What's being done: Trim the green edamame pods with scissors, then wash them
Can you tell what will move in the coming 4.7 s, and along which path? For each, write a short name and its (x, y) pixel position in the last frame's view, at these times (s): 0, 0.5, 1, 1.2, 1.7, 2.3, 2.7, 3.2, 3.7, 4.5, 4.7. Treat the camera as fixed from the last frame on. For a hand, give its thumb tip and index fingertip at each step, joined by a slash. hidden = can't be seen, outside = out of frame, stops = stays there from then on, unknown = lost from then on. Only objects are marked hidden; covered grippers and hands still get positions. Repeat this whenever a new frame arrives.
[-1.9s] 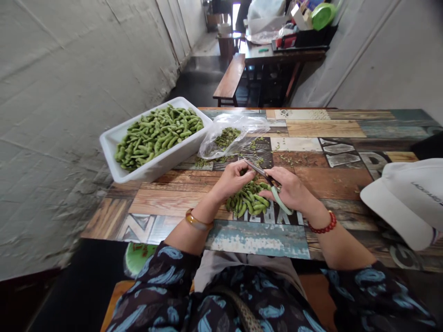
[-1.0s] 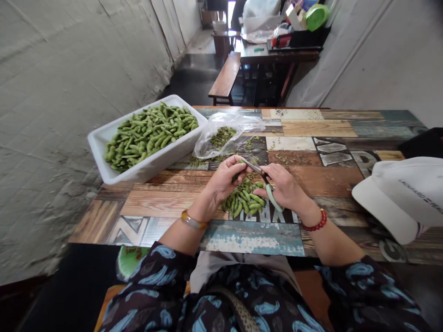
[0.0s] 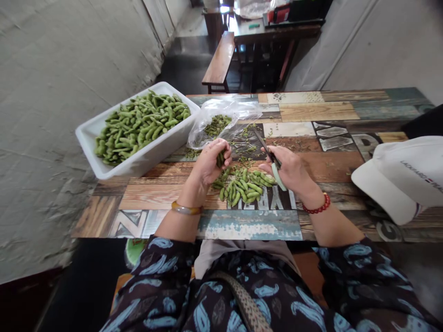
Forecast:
scissors with mint-green handles: (272, 160) (272, 161) (272, 161) (269, 162) (264, 170) (264, 169) (265, 169) (267, 165) (267, 166) (269, 163) (269, 163)
green edamame pod: hidden hidden (241, 157) (238, 154) (234, 157) (234, 156) (235, 157) (238, 146) (244, 152) hidden hidden
left hand: (231, 144)/(228, 151) (248, 178)/(245, 175) (247, 160)/(242, 160) (247, 156)/(241, 154) (251, 158)/(247, 157) (250, 157)/(246, 159) (251, 159)/(247, 160) (238, 149)/(231, 148) (247, 155)/(240, 154) (233, 178)/(227, 178) (233, 176)/(232, 175)
right hand: (259, 167)/(261, 151) (259, 166)/(260, 150) (258, 167)/(260, 150) (255, 174)/(257, 154) (251, 183)/(252, 162) (251, 183)/(252, 161) (252, 181)/(252, 162) (252, 176)/(255, 156) (252, 177)/(254, 158) (256, 170)/(256, 155) (257, 169)/(258, 154)

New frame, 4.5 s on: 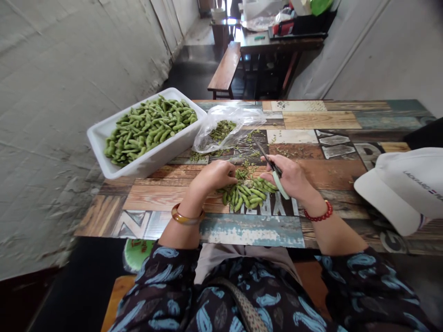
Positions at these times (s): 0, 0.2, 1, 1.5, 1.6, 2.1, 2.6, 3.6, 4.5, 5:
scissors with mint-green handles: (273, 168) (273, 168) (273, 168) (266, 172) (266, 172) (266, 174) (273, 167) (270, 171) (282, 165) (282, 164)
green edamame pod: hidden hidden (234, 158) (237, 159) (238, 159) (240, 161) (246, 155) (249, 157) hidden hidden
left hand: (236, 181)/(231, 181) (236, 179)/(235, 179) (249, 158)/(245, 160) (252, 159)/(249, 163) (252, 161)/(250, 163) (256, 163)/(253, 164) (245, 152)/(237, 155) (252, 158)/(244, 159) (261, 173)/(257, 173) (255, 177)/(255, 180)
right hand: (260, 174)/(261, 159) (260, 174)/(262, 159) (259, 176)/(261, 159) (254, 185)/(256, 164) (255, 185)/(256, 164) (255, 185)/(256, 166) (259, 175)/(262, 158) (256, 180)/(258, 163) (266, 169)/(268, 152) (266, 167)/(268, 152)

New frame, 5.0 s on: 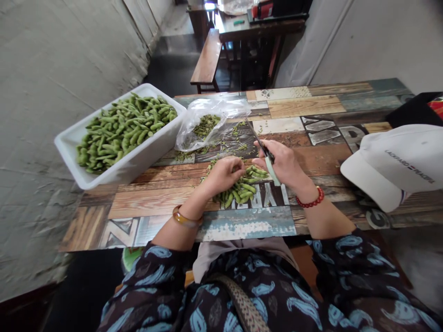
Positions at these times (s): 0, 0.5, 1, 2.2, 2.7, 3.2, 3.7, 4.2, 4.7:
scissors with mint-green handles: (267, 157) (268, 153) (267, 154) (254, 171) (257, 163) (253, 167) (254, 168) (253, 168) (256, 166)
green edamame pod: hidden hidden (233, 163) (221, 158) stops
left hand: (242, 172)/(243, 175) (245, 164)/(245, 167) (247, 165)/(243, 167) (240, 159)/(233, 159) (234, 153)/(227, 155) (232, 152)/(226, 154) (239, 156)/(231, 158) stops
right hand: (251, 162)/(253, 146) (253, 159)/(256, 144) (253, 158)/(255, 143) (242, 180)/(241, 165) (245, 172)/(245, 156) (242, 180)/(242, 161) (242, 180)/(241, 160) (242, 181)/(242, 161) (243, 175)/(243, 156)

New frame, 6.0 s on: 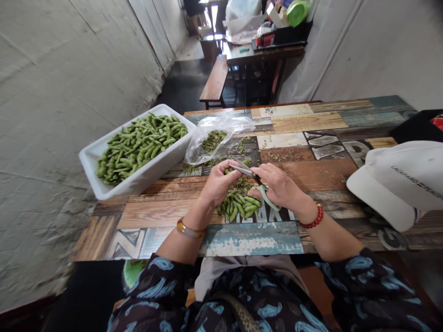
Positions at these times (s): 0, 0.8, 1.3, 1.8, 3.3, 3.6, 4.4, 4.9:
scissors with mint-green handles: (259, 183) (264, 177) (273, 170) (277, 166) (262, 178) (256, 183) (261, 177) (257, 181)
left hand: (245, 171)/(239, 171) (183, 123)/(179, 135) (191, 138)/(193, 140) (270, 194)/(269, 190) (240, 171)/(231, 171) (246, 176)/(236, 175) (229, 163)/(225, 164) (236, 169)/(230, 169)
right hand: (248, 194)/(247, 174) (252, 183)/(253, 168) (259, 175)/(261, 161) (262, 168)/(264, 156) (249, 190)/(250, 167) (245, 200)/(244, 175) (249, 186)/(249, 169) (245, 192)/(246, 172)

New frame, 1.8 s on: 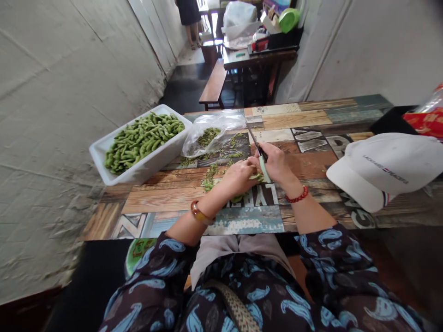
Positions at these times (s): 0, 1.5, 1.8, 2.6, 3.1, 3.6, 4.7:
scissors with mint-green handles: (261, 156) (248, 166) (242, 171) (248, 167) (244, 169) (245, 169) (250, 164)
green edamame pod: hidden (220, 156) (220, 159) (215, 152) (220, 158) (223, 155) (210, 160)
left hand: (257, 182)/(256, 179) (227, 160)/(221, 161) (232, 163)/(225, 164) (218, 153)/(216, 154) (224, 158)/(220, 160) (222, 156)/(219, 158) (210, 160)/(211, 156)
right hand: (248, 157)/(250, 148) (237, 178)/(238, 157) (233, 186)/(233, 164) (237, 174)/(238, 160) (234, 180)/(234, 162) (235, 178)/(235, 161) (240, 171)/(240, 158)

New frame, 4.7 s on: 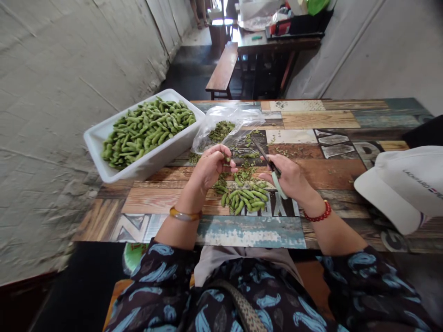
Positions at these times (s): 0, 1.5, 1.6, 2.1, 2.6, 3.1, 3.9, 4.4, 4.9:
scissors with mint-green handles: (272, 168) (267, 174) (266, 176) (265, 177) (270, 172) (267, 172) (267, 175) (268, 173) (278, 166)
left hand: (227, 159)/(228, 155) (249, 164)/(244, 164) (250, 163)/(245, 164) (254, 166)/(250, 168) (248, 160)/(241, 160) (247, 159)/(240, 159) (246, 157)/(239, 157) (252, 161)/(243, 165) (237, 151)/(231, 154)
right hand: (260, 175)/(261, 159) (255, 187)/(255, 165) (254, 189)/(254, 168) (252, 186)/(252, 168) (256, 180)/(257, 163) (253, 186)/(255, 163) (256, 182)/(255, 166) (255, 182)/(257, 165) (263, 173)/(265, 154)

